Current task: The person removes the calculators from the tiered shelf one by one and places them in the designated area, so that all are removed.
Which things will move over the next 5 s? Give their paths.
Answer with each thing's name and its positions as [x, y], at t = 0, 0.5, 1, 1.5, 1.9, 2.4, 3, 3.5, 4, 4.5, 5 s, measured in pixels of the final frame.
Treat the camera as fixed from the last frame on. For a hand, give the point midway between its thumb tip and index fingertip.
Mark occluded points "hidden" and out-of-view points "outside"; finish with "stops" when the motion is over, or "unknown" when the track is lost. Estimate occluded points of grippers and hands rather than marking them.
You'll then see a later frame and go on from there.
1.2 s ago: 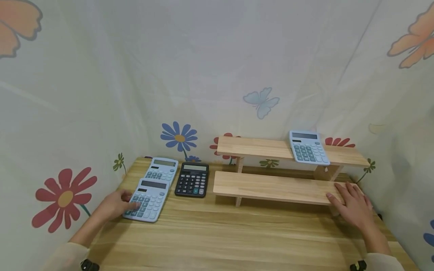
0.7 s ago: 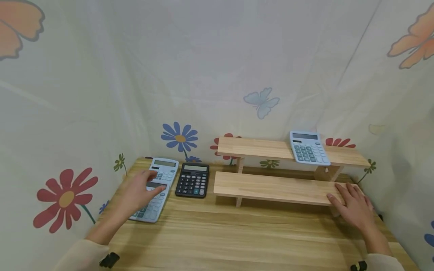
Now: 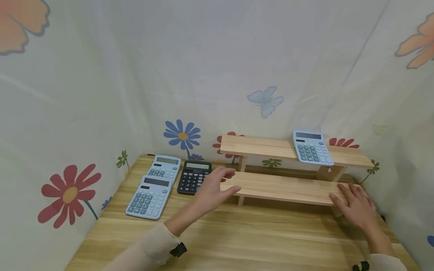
light blue calculator: [313, 148] [313, 148] [313, 148] [313, 148] [313, 148] [313, 148] [313, 148] [313, 148] [309, 153] [308, 154] [310, 156]
left hand: [233, 179] [275, 175] [289, 165] [287, 162] [291, 163] [297, 164] [297, 163] [298, 161] [294, 166] [294, 161] [298, 162]

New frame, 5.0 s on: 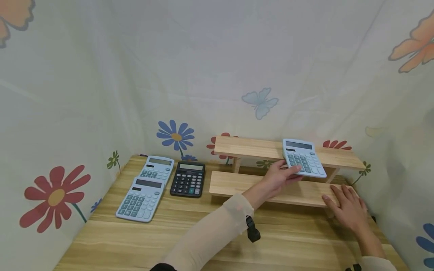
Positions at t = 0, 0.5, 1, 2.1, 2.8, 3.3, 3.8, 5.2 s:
light blue calculator: [303, 158] [289, 159] [245, 164] [185, 192] [184, 204] [183, 204] stops
left hand: [292, 163] [275, 164] [231, 168] [173, 194] [171, 205] [166, 207] [162, 207] [165, 210]

